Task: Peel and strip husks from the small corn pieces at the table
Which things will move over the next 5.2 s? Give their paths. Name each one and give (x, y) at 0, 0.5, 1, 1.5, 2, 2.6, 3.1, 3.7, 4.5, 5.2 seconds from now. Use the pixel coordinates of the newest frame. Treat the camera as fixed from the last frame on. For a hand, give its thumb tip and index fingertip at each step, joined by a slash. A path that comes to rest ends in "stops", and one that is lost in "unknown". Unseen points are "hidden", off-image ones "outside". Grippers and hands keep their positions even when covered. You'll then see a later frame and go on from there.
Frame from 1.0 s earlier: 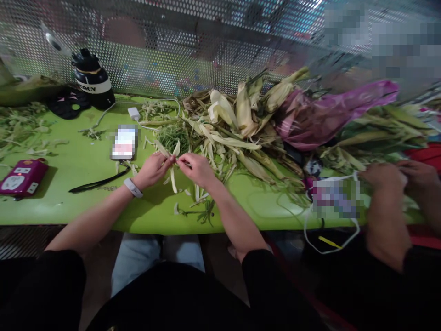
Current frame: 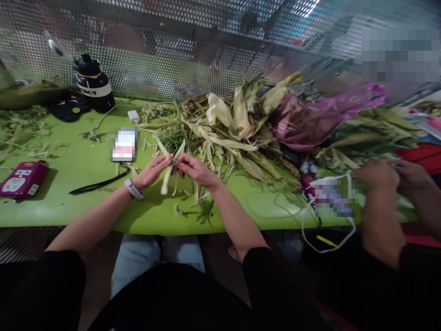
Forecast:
knotted pale corn husk strips: (173, 161) (179, 162) (185, 161) (178, 162) (166, 152) (165, 156) (175, 157) (174, 157) (174, 159) (175, 155)
left hand: (173, 158)/(174, 169) (179, 168)/(178, 173) (174, 159)/(175, 153) (177, 160)/(180, 172) (166, 147)/(168, 157) (169, 152)/(162, 163) (175, 160)/(174, 164) (176, 161)/(176, 156) (174, 167)/(179, 158) (163, 145)/(167, 154)
right hand: (177, 165)/(179, 170) (182, 161)/(184, 167) (185, 160)/(191, 166) (178, 159)/(182, 163) (171, 161)/(175, 164) (169, 169)/(170, 170) (179, 155)/(182, 158) (177, 155)/(181, 159) (177, 158)/(177, 161) (181, 152)/(183, 155)

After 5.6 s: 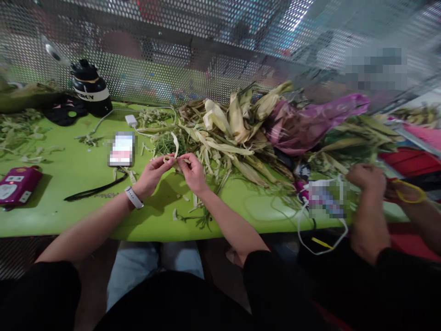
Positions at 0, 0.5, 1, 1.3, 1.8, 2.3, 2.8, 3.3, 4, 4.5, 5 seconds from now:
knotted pale corn husk strips: (173, 159) (166, 154) (170, 160) (173, 162) (167, 164) (168, 167) (173, 166) (171, 163) (171, 166) stops
left hand: (174, 161)/(176, 157) (165, 155)/(164, 151) (170, 166)/(170, 162) (174, 167)/(172, 167) (171, 164)/(166, 162) (171, 172)/(169, 166) (174, 171)/(170, 168) (174, 169)/(168, 165) (174, 170)/(165, 164) (172, 171)/(165, 165) (171, 174)/(170, 169)
right hand: (178, 159)/(179, 161) (172, 164)/(175, 159) (178, 162)/(177, 164) (179, 158)/(181, 162) (173, 173)/(169, 168) (172, 170)/(172, 166) (177, 164)/(176, 162) (174, 166)/(176, 170) (173, 168)/(178, 173) (170, 169)/(179, 163) (173, 166)/(177, 167)

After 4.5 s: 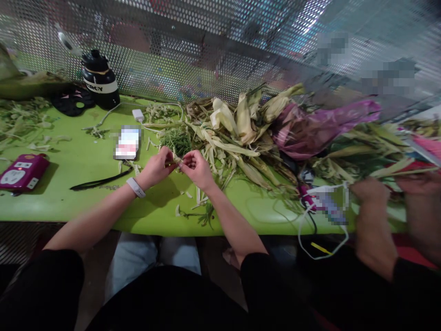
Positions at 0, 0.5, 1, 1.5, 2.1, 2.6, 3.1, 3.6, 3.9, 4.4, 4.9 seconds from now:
knotted pale corn husk strips: (176, 161) (178, 163) (182, 169) (186, 173) (185, 175) (182, 165) (177, 159) (176, 158) (174, 156) (173, 150) (172, 151)
left hand: (177, 166)/(170, 160) (176, 169)/(176, 164) (182, 177)/(175, 179) (186, 178)/(185, 181) (191, 184)/(187, 189) (188, 174)/(183, 176) (182, 161)/(174, 164) (184, 162)/(172, 168) (181, 160)/(175, 166) (179, 155)/(181, 153) (179, 154)/(181, 155)
right hand: (176, 164)/(184, 159) (179, 162)/(182, 162) (182, 161)/(183, 163) (189, 154)/(189, 158) (191, 152)/(190, 156) (187, 154)/(190, 162) (185, 155)/(187, 168) (183, 164)/(185, 169) (185, 161)/(186, 166) (178, 164)/(179, 161) (174, 171)/(172, 173)

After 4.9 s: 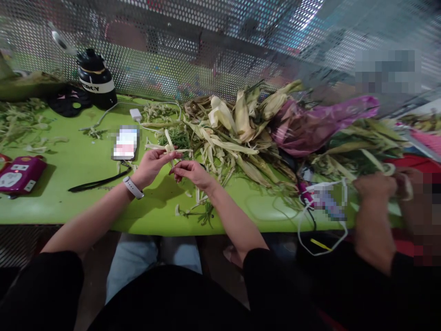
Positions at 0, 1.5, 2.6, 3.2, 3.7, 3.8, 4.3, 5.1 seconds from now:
knotted pale corn husk strips: (171, 151) (176, 165) (180, 165) (183, 166) (175, 152) (175, 152) (174, 154) (175, 159)
left hand: (177, 153)/(180, 155) (184, 179)/(180, 181) (183, 160)/(184, 173) (184, 163)/(183, 170) (174, 153)/(176, 150) (176, 154)/(175, 151) (173, 152)/(174, 151) (176, 154)/(179, 158)
right hand: (173, 171)/(171, 173) (177, 166)/(176, 162) (192, 146)/(186, 158) (189, 149)/(191, 156) (172, 166)/(171, 166) (168, 169)/(171, 167) (173, 167)/(176, 171) (182, 157)/(188, 169)

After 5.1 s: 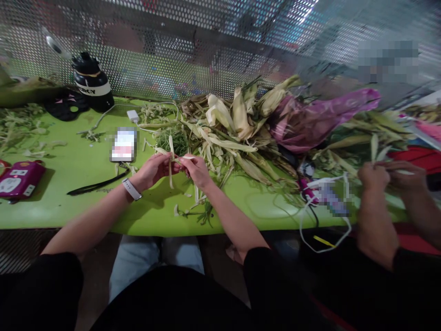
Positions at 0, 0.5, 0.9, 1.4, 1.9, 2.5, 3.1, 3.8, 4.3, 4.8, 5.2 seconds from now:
knotted pale corn husk strips: (172, 159) (173, 159) (175, 159) (178, 165) (180, 162) (175, 162) (179, 168) (176, 164) (177, 165) (181, 159) (180, 160)
left hand: (173, 154)/(176, 158) (179, 160)/(168, 172) (174, 156)/(173, 158) (179, 168)/(172, 172) (176, 164)/(179, 161) (173, 161)/(173, 156) (178, 169)/(179, 166) (173, 165)/(174, 168) (174, 165)/(174, 167) (177, 165)/(178, 158) (172, 160)/(176, 155)
right hand: (179, 158)/(185, 169) (182, 156)/(184, 168) (191, 152)/(187, 163) (182, 155)/(182, 158) (205, 145)/(190, 149) (176, 168)/(175, 163) (187, 156)/(183, 163) (178, 162)/(181, 167) (180, 157)/(185, 166) (184, 157)/(183, 158) (193, 148)/(191, 159)

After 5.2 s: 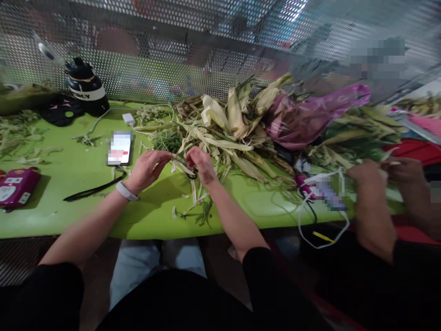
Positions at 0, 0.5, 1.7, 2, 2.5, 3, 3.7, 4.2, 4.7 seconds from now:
knotted pale corn husk strips: (176, 162) (178, 163) (172, 163) (172, 162) (170, 163) (173, 163) (159, 151) (170, 156) (165, 153)
left hand: (168, 162)/(172, 157) (174, 169)/(176, 160) (173, 163)/(170, 164) (172, 160)/(173, 163) (165, 159)/(169, 163) (174, 166)/(176, 166) (162, 153)/(158, 148) (171, 161)/(172, 155) (166, 156)/(162, 149)
right hand: (189, 150)/(187, 161) (181, 160)/(188, 172) (175, 163)/(178, 169) (174, 167)/(178, 170) (176, 158)/(180, 165) (176, 155)/(183, 165) (162, 171)/(164, 174) (176, 156)/(176, 160) (171, 161)/(172, 162)

